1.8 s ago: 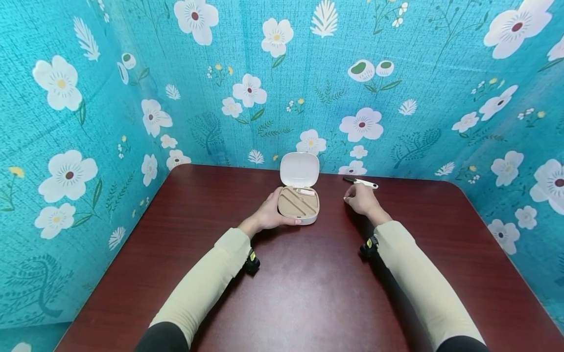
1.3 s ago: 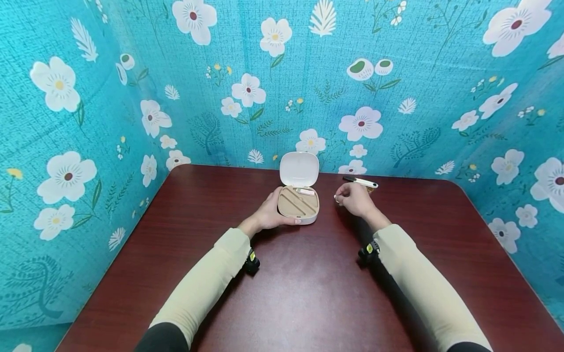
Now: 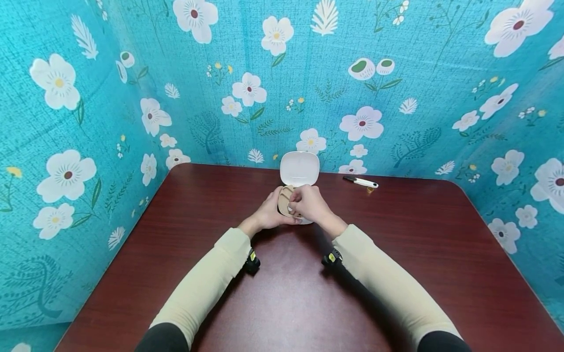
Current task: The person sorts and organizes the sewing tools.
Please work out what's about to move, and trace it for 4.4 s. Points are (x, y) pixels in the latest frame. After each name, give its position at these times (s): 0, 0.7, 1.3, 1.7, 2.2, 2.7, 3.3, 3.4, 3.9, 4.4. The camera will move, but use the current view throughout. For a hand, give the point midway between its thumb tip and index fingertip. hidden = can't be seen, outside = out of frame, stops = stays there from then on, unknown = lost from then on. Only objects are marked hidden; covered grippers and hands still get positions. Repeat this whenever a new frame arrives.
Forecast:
right hand: (295, 204) (290, 204) (296, 205) (311, 201) (332, 197) (347, 194) (364, 188) (367, 188) (373, 188) (372, 189)

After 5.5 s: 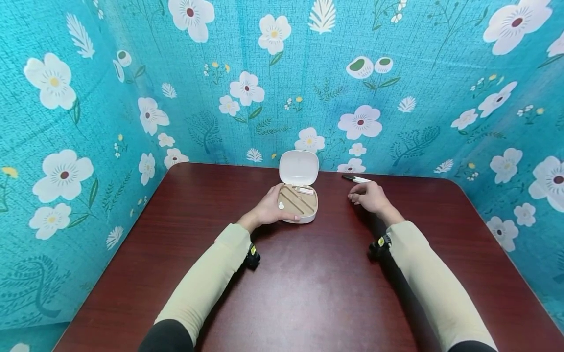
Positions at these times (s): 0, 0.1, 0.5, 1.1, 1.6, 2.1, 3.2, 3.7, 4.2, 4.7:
small gold thimble: (350, 198) (347, 198) (339, 199) (326, 201) (319, 202) (305, 201) (291, 207) stops
right hand: (355, 195) (352, 195) (344, 195) (331, 200) (324, 201) (311, 200) (295, 206) (292, 208) (292, 207) (308, 193)

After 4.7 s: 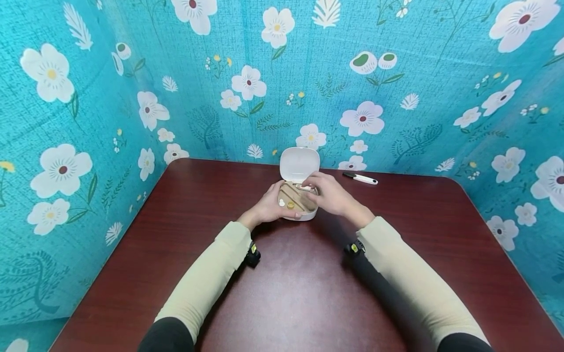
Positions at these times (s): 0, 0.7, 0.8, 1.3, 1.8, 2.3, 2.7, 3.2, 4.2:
white and black seam ripper: (360, 178) (359, 178) (358, 177) (357, 177) (356, 178) (345, 181) (338, 182) (337, 189) (302, 198)
right hand: (309, 190) (347, 180) (352, 179) (362, 174) (363, 180) (352, 183) (345, 183) (343, 189) (312, 202)

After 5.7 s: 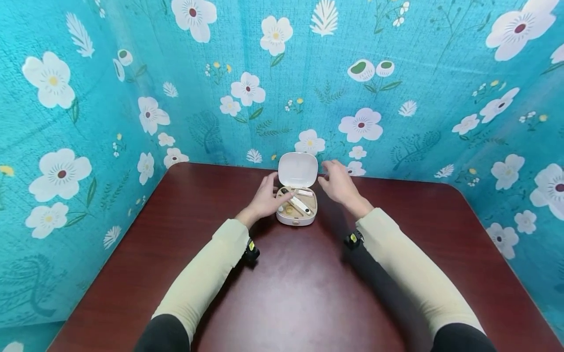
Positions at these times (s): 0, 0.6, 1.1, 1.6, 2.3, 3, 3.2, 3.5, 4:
left hand: (290, 182) (288, 168) (289, 172) (289, 168) (289, 169) (294, 182) (295, 185) (295, 190) (294, 199)
right hand: (326, 172) (320, 165) (317, 169) (318, 164) (317, 175) (315, 184) (314, 187) (313, 193) (313, 199)

